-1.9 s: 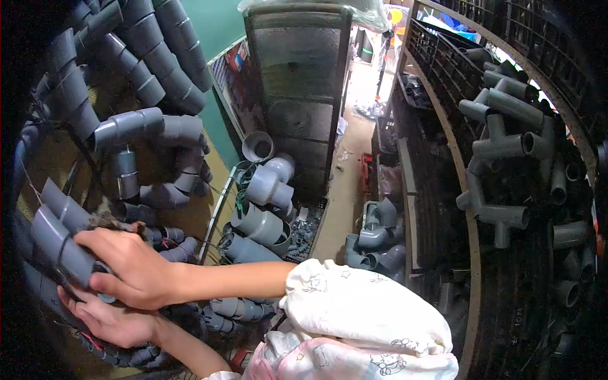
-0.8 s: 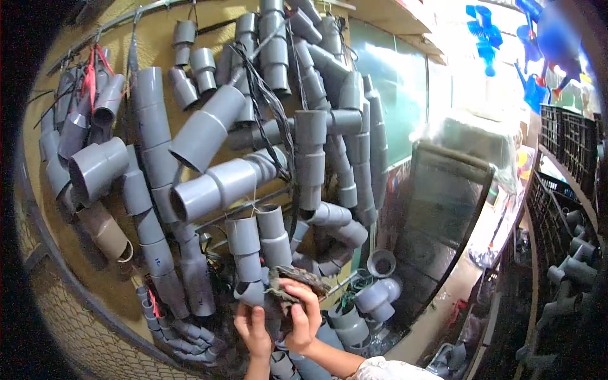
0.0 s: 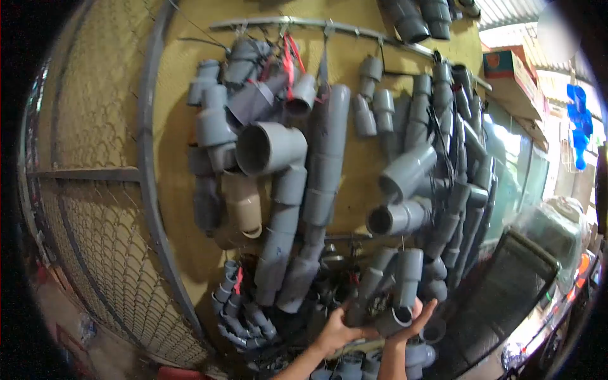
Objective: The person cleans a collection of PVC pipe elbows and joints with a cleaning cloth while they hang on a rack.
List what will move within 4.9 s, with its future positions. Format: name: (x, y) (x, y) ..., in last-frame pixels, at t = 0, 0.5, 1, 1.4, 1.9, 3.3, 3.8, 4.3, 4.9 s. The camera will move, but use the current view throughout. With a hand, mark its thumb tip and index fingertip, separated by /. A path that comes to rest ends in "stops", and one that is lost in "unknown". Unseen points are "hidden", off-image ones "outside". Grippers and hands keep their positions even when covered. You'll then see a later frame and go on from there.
dark multicolored cleaning cloth: (382, 308) (388, 331) (404, 313) (358, 358) (334, 180) (332, 146) (328, 233) (237, 219) (229, 207)
short loop of gray PVC fittings: (391, 285) (379, 293) (384, 295) (395, 282) stops
string of beige and gray PVC fittings: (239, 195) (239, 195) (239, 195) (239, 195) (239, 195) (239, 195) (239, 195) (232, 187) (208, 191)
left hand: (376, 334)/(365, 302) (376, 332)/(365, 310) (368, 329)/(356, 306) (331, 338)/(327, 322) outside outside outside (236, 239)/(222, 218) (221, 257)/(204, 227)
right hand: (437, 300)/(394, 294) (370, 345)/(377, 335) (404, 322)/(402, 315) (345, 359)/(348, 349) (322, 178)/(328, 153) (326, 142)/(331, 113) (307, 247)/(303, 222) (230, 248)/(212, 232) (232, 239)/(208, 217)

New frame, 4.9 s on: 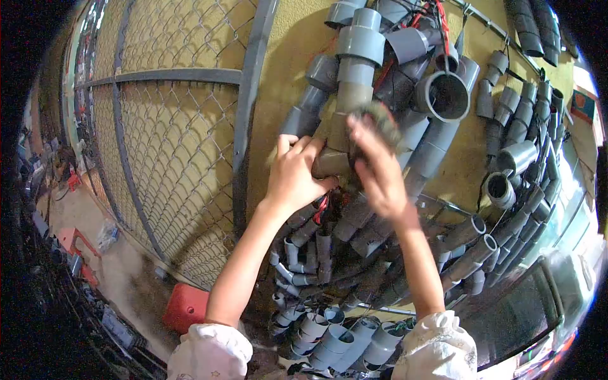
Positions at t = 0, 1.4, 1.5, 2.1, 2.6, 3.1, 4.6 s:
dark multicolored cleaning cloth: (376, 128) (363, 147) (357, 144) (374, 177) (374, 173) (367, 143) (363, 164)
string of beige and gray PVC fittings: (351, 106) (328, 103) (324, 103) (315, 102) (325, 109) (339, 104) (333, 105)
left hand: (330, 179)/(323, 143) (318, 173)/(336, 148) (327, 173)/(332, 149) (295, 169)/(316, 157) (307, 176)/(321, 159) (346, 174)/(320, 142) (335, 191)/(327, 147)
right hand: (362, 161)/(353, 130) (356, 165)/(352, 140) (363, 134)/(360, 119) (338, 165)/(349, 143) (336, 179)/(346, 151) (367, 133)/(361, 117) (359, 185)/(376, 156)

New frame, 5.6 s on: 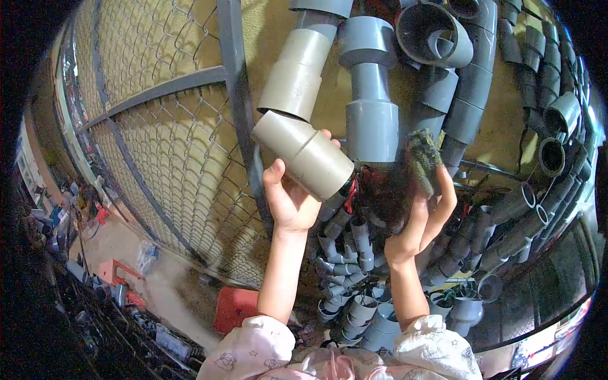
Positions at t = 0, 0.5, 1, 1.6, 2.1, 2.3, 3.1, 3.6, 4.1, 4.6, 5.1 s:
dark multicolored cleaning cloth: (416, 171) (406, 184) (349, 201) (352, 215) (456, 160) (468, 153) (360, 89) (364, 79) (428, 119) (374, 74) (378, 85)
string of beige and gray PVC fittings: (295, 78) (304, 82) (325, 80) (315, 83) (322, 57) stops
string of gray PVC reducers: (371, 93) (384, 94) (392, 91) (392, 91) (392, 91) (392, 91) (340, 67) (341, 81) (347, 83) (348, 91) (362, 77)
left hand: (273, 161)/(307, 125) (269, 161)/(316, 128) (334, 155)/(318, 124) (303, 126)/(320, 120) (336, 119)/(329, 97) (411, 106)/(380, 81) (346, 144)/(329, 109) (361, 159)/(315, 95) (364, 160)/(324, 98) (354, 164)/(336, 110) (382, 166)/(361, 116)
right hand: (423, 197)/(441, 165) (416, 201)/(442, 176) (382, 166)/(365, 153) (392, 172)/(366, 149) (497, 165)/(491, 136) (508, 165)/(503, 136) (331, 151)/(310, 102) (370, 111)/(370, 68) (470, 141)/(465, 124) (381, 74)/(314, 59) (354, 95)/(342, 73)

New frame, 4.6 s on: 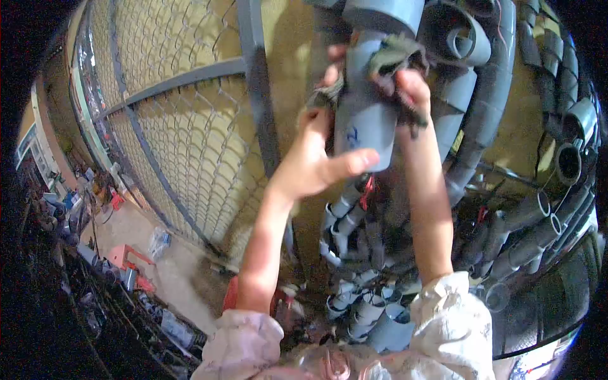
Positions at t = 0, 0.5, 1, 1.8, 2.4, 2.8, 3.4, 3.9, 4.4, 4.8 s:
dark multicolored cleaning cloth: (394, 68) (398, 80) (419, 120) (417, 131) (394, 137) (397, 73) (383, 123) (341, 58) (370, 99) (369, 67)
string of gray PVC reducers: (368, 85) (383, 71) (384, 80) (396, 80) (364, 81) (352, 81) (348, 79) (382, 127) (360, 71) (354, 74)
left hand: (371, 158)/(355, 104) (400, 162)/(380, 111) (393, 158)/(371, 106) (367, 149)/(367, 113) (369, 60)/(387, 68) (346, 65)/(368, 75) (341, 63)/(366, 70) (372, 97)/(371, 83) (371, 81)/(363, 68) (343, 77)/(355, 71)
right hand: (401, 69)/(334, 52) (374, 89)/(362, 67) (410, 117)/(390, 98) (388, 140)/(388, 110) (379, 124)/(377, 100) (386, 65)/(399, 56) (390, 139)/(391, 112) outside (367, 137)/(395, 75) (376, 82)/(374, 63)

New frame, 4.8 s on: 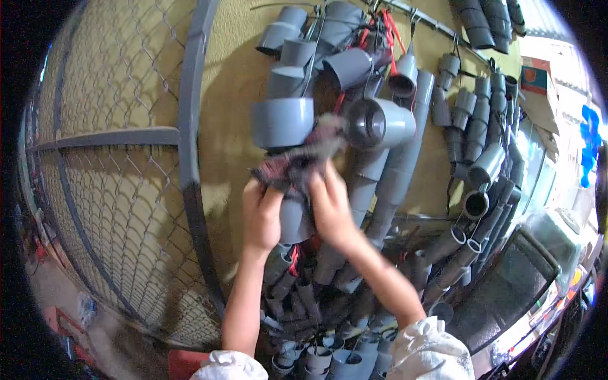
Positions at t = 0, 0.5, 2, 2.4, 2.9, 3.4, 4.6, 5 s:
dark multicolored cleaning cloth: (302, 160) (398, 11) hidden (318, 5) (334, 3) (296, 26) (354, 1) outside
string of beige and gray PVC fittings: (285, 87) (285, 87) (285, 87) (285, 87) (285, 87) (285, 87) (254, 146) (252, 149)
string of gray PVC reducers: (289, 166) (291, 169) (322, 167) stops
right hand: (308, 174)/(306, 155) (427, 19)/outside unknown

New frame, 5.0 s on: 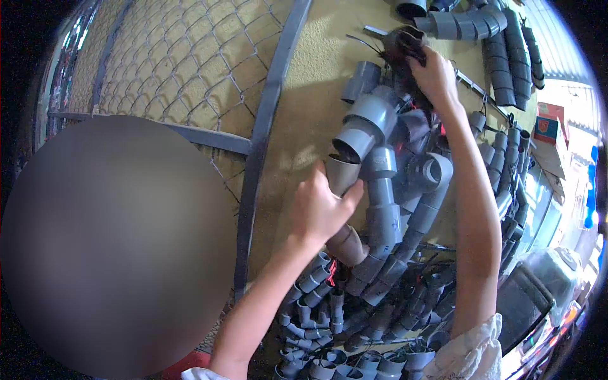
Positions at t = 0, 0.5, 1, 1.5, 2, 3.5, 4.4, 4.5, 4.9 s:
dark multicolored cleaning cloth: (404, 59) (343, 89) (377, 55) (339, 160) (357, 183) (346, 217) (357, 208) (370, 182) (369, 185)
string of beige and gray PVC fittings: (341, 177) (335, 171) (338, 178) (342, 207) (363, 205) (356, 182) (349, 180) (344, 195) (340, 196)
left hand: (356, 183)/(331, 173) (347, 180)/(320, 173) (356, 195)/(338, 180) (360, 250)/(351, 221) (360, 246)/(342, 205) (348, 239)/(331, 214) (348, 232)/(329, 216) (351, 235)/(333, 220) (348, 236)/(331, 215)
right hand: (407, 60)/(413, 50) (358, 75)/(357, 72) (390, 56)/(395, 52) (355, 178)/(356, 169) (367, 188)/(349, 179) (369, 233)/(358, 225) (364, 217)/(364, 201) (374, 189)/(374, 173) (366, 189)/(367, 177)

